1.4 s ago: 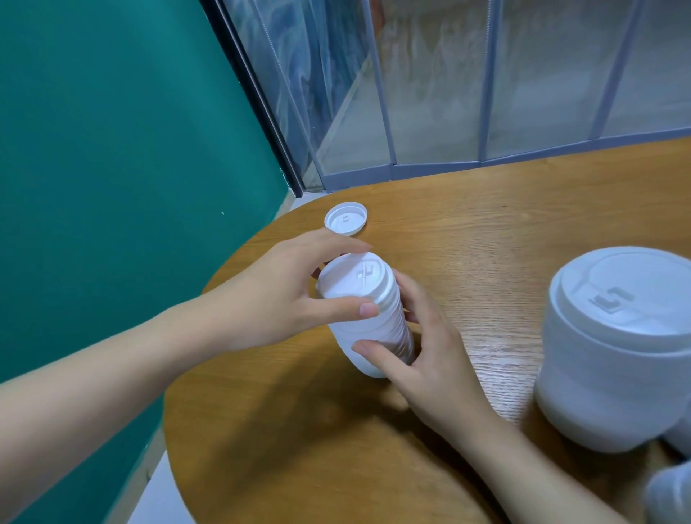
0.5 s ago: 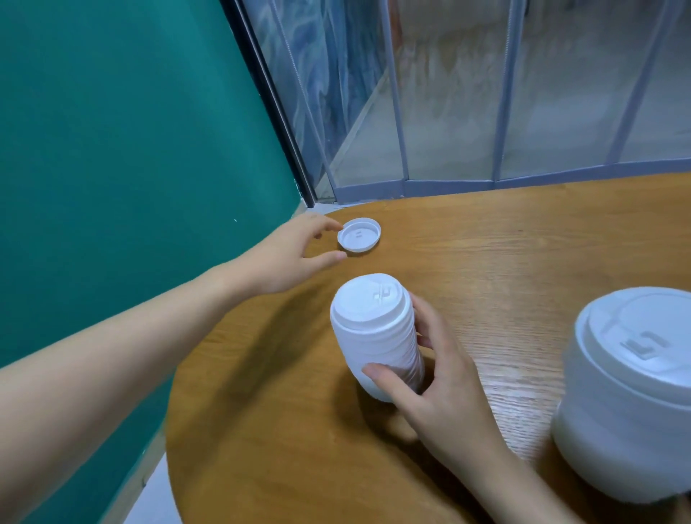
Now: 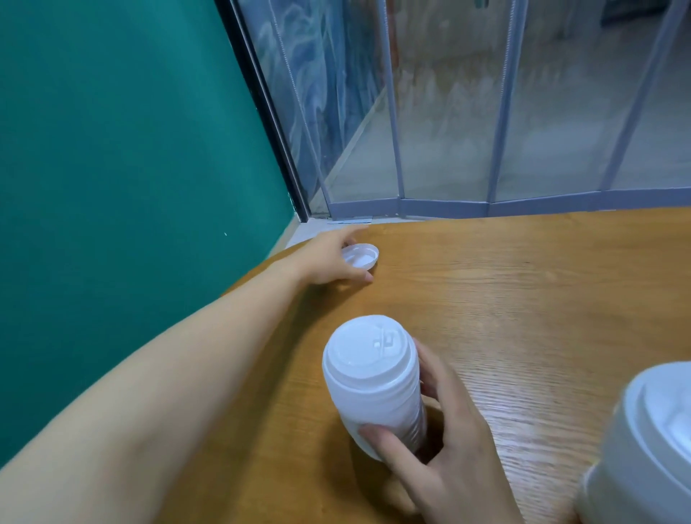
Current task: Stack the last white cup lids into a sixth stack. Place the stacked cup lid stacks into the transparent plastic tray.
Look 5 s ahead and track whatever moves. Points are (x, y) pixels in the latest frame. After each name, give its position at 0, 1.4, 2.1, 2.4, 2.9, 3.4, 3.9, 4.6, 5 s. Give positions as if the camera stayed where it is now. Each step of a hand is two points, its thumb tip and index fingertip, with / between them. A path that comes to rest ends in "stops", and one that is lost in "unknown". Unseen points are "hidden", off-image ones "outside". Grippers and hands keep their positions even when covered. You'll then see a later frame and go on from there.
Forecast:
white cup lid: (360, 257) (357, 348) (367, 348) (366, 342) (366, 342) hidden hidden hidden hidden
short stack of white cup lids: (376, 387) (377, 384) (377, 382) (378, 375) (384, 408) stops
left hand: (374, 277)/(367, 227) (375, 384)/(344, 323) (389, 395)/(365, 319) (372, 412)/(339, 313) (248, 523)/(233, 352) unknown
right hand: (363, 439)/(399, 339) (364, 429)/(399, 340) (359, 433)/(400, 339) (362, 441)/(416, 334) outside/(498, 394) unknown

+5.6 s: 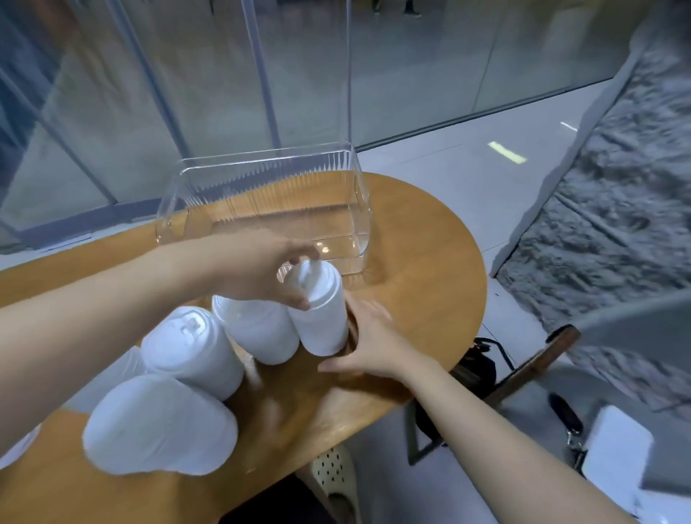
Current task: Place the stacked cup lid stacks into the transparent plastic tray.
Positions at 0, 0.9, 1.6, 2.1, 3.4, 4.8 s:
stack of white cup lids: (317, 308) (300, 208) (203, 188) (212, 201) (198, 203) (198, 203)
stack of white cup lids: (257, 327) (257, 327) (257, 327) (257, 327) (260, 323) (266, 244)
left hand: (311, 306)/(323, 258) (289, 185)/(296, 138) (186, 162)/(185, 144) (198, 185)/(200, 164) (254, 326)/(263, 263) (242, 233)/(253, 195)
right hand: (318, 369)/(328, 290) (302, 271)/(312, 201) (210, 234)/(214, 187) (220, 242)/(225, 199) (288, 378)/(291, 309) (273, 301)/(280, 250)

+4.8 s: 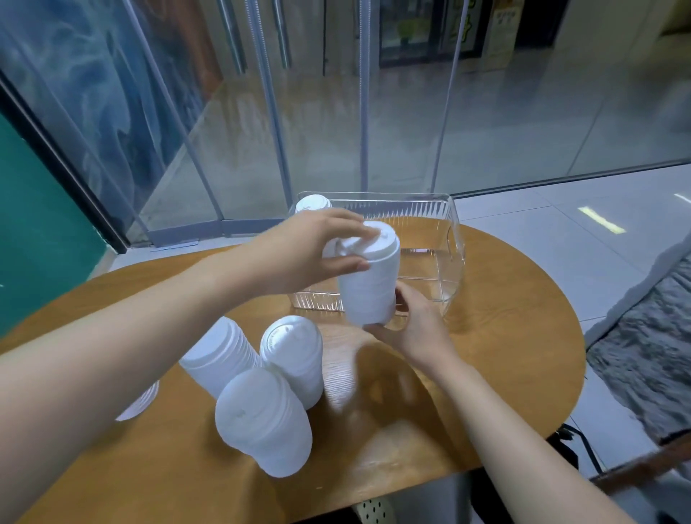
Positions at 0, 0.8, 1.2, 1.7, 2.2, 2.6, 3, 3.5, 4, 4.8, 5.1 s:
stack of white cup lids: (369, 274) (355, 217) (357, 224) (355, 228) stops
stack of white cup lids: (265, 422) (265, 422) (265, 422) (265, 422) (265, 422) (265, 422) (265, 422) (270, 414) (279, 407) (342, 415) (410, 264)
left hand: (366, 262)/(376, 232) (336, 195)/(349, 183) (326, 196)/(350, 194) (322, 202)/(350, 194) (324, 208)/(343, 191) (313, 265)/(313, 244) (311, 354)/(302, 310) (267, 409)/(251, 349) (269, 438)/(263, 382) (310, 511)/(320, 405) (426, 270)/(411, 213)
right hand: (365, 328)/(378, 282) (352, 254)/(364, 230) (349, 260)/(364, 237) (349, 262)/(362, 242) (363, 259)/(386, 228) (365, 329)/(354, 300) (321, 414)/(324, 347) (325, 447)/(337, 390) (271, 477)/(305, 431) (333, 496)/(361, 421) (394, 347)/(433, 281)

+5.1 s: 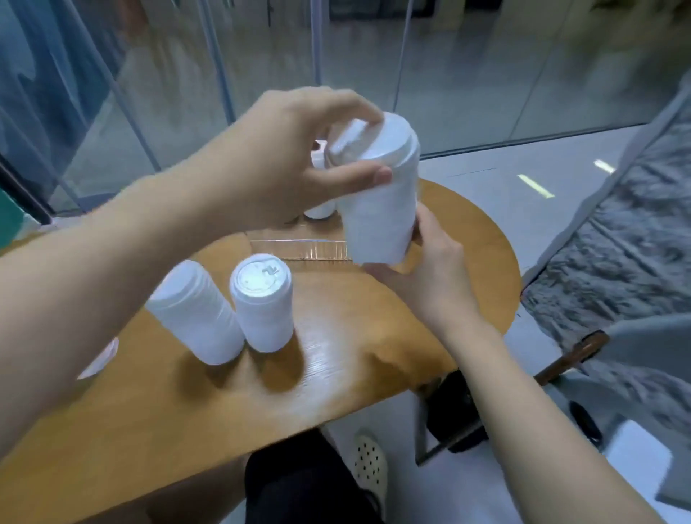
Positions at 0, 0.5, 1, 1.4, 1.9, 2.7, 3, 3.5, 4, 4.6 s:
stack of white cup lids: (376, 190) (362, 160) (355, 175) stops
stack of white cup lids: (262, 303) (262, 303) (262, 303) (262, 303) (262, 303) (266, 302) (270, 297) (274, 283) (289, 172) (282, 189)
left hand: (396, 168)/(379, 126) (373, 129)/(364, 120) (364, 153)/(357, 138) (358, 159)/(357, 141) (318, 156)/(319, 125) (250, 306)/(259, 268) (247, 302)/(255, 267) (248, 282)/(257, 243) (256, 172)/(257, 124) (252, 171)/(261, 157)
right hand: (363, 270)/(396, 208) (348, 198)/(368, 178) (343, 207)/(363, 189) (344, 210)/(364, 191) (354, 204)/(379, 182) (260, 372)/(286, 310) (252, 354)/(278, 313) (263, 337)/(283, 291) (282, 235)/(301, 192) (278, 229)/(285, 201)

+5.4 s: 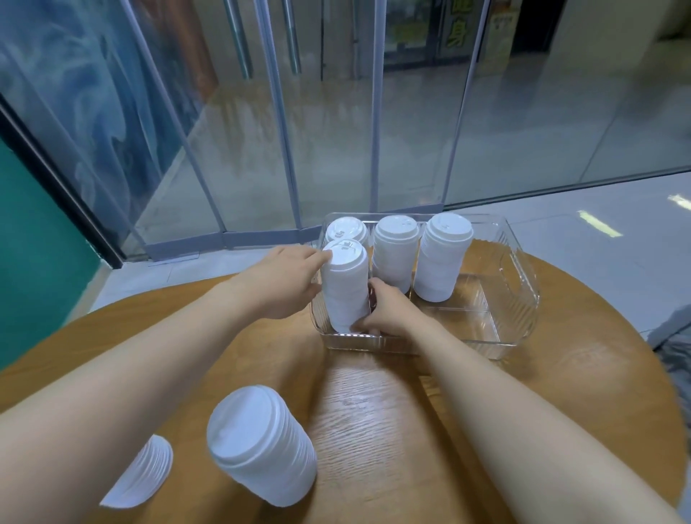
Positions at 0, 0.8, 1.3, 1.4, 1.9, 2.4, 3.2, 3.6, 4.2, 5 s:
stack of white cup lids: (262, 445) (262, 445) (275, 439) (277, 439) (316, 371) (397, 266) (393, 282) (393, 287) (395, 293) (395, 293)
left hand: (318, 280)/(327, 251) (279, 474)/(266, 368) (247, 468)/(256, 394) (255, 469)/(260, 396) (295, 373)/(300, 313) (395, 255)/(389, 223) (387, 259)/(395, 251) (384, 268)/(395, 257) (334, 288)/(340, 261) outside/(22, 435)
right hand: (352, 329)/(361, 298) (362, 445)/(354, 393) outside/(290, 448) outside/(288, 448) (318, 443)/(323, 383) (389, 323)/(404, 279) (390, 329)/(394, 290) (396, 332)/(396, 296) (422, 329)/(432, 290) outside/(160, 457)

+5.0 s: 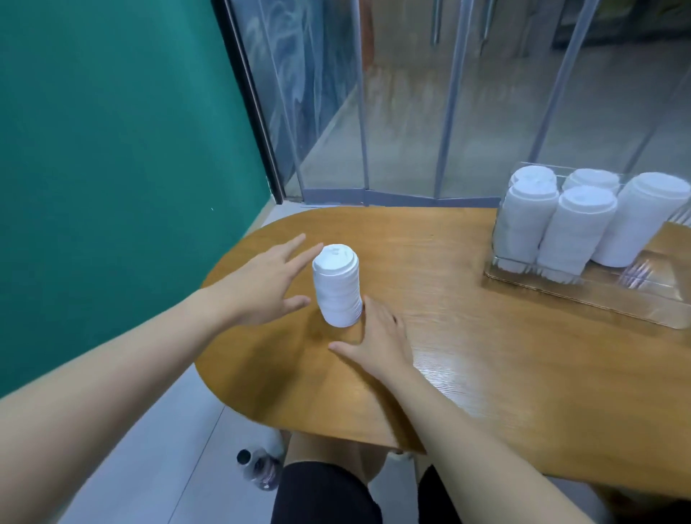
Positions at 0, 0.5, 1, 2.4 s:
short stack of white cup lids: (337, 285) (342, 287) (466, 267) (637, 233)
left hand: (313, 300)/(322, 240) (325, 299)/(331, 253) (452, 280)/(467, 223) (614, 225)/(649, 200)
right hand: (329, 344)/(360, 301) (330, 327)/(347, 303) (443, 320)/(464, 281) (607, 274)/(625, 251)

